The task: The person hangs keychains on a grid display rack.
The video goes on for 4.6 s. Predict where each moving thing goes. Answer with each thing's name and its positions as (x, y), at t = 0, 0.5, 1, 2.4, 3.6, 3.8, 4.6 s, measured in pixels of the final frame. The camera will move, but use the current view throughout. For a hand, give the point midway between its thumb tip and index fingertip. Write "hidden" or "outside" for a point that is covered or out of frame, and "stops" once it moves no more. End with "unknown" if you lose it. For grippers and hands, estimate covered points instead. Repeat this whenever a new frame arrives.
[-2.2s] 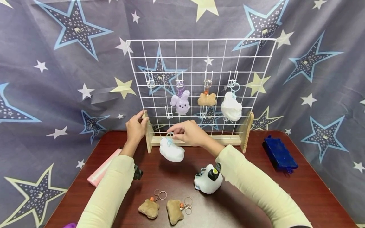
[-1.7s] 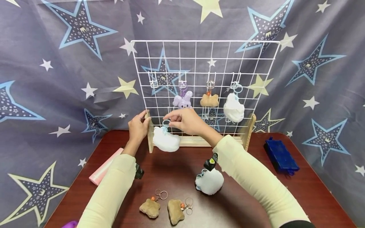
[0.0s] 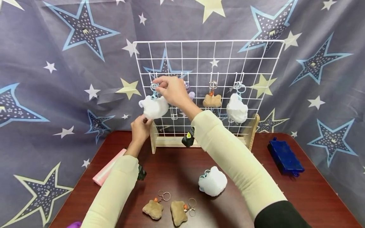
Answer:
brown plush keychain: (153, 209) (153, 209) (153, 209) (153, 209) (154, 208) (154, 208) (161, 199)
left hand: (148, 119) (149, 116) (148, 114) (165, 187) (163, 195) (163, 194) (165, 180)
right hand: (151, 86) (151, 88) (163, 103) (239, 137) (248, 138) stops

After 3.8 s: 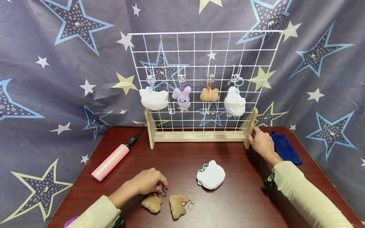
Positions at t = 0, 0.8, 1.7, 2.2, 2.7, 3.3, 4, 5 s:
brown plush keychain: (152, 203) (159, 194) (171, 162) (173, 147) (173, 135) (172, 130) (171, 125) (172, 124)
left hand: (161, 189) (163, 175) (166, 149) (168, 135) (166, 122) (166, 115) (162, 118) (166, 139)

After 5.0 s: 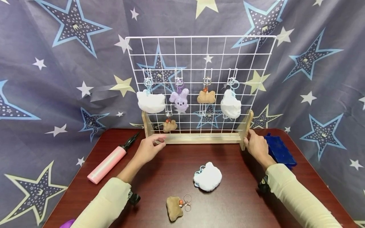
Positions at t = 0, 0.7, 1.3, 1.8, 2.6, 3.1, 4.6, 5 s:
brown plush keychain: (174, 208) (174, 208) (174, 208) (174, 208) (175, 210) (176, 210) (185, 182) (188, 172)
left hand: (163, 140) (178, 166) (182, 193) (185, 197) (183, 197) (183, 196) (183, 169) (186, 161)

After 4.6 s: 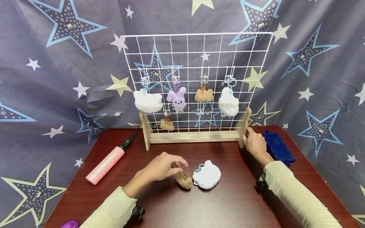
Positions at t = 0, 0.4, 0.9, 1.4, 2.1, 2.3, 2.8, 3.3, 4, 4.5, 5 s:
brown plush keychain: (184, 181) (187, 170) (194, 160) (198, 150) (199, 138) (200, 134) (201, 130) (200, 125) stops
left hand: (182, 168) (184, 160) (191, 149) (196, 139) (198, 124) (198, 120) (198, 116) (195, 116) (193, 130) (194, 144) (198, 159)

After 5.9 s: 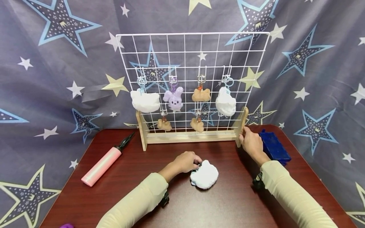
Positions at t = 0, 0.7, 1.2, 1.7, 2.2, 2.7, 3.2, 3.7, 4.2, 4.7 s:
white plush keychain: (205, 175) (205, 175) (205, 176) (205, 176) (205, 176) (207, 175) (208, 172) (212, 166) (218, 159) (222, 151)
left hand: (197, 166) (197, 166) (195, 165) (194, 163) (196, 158) (199, 153) (203, 151) (209, 147) (214, 141) (217, 133)

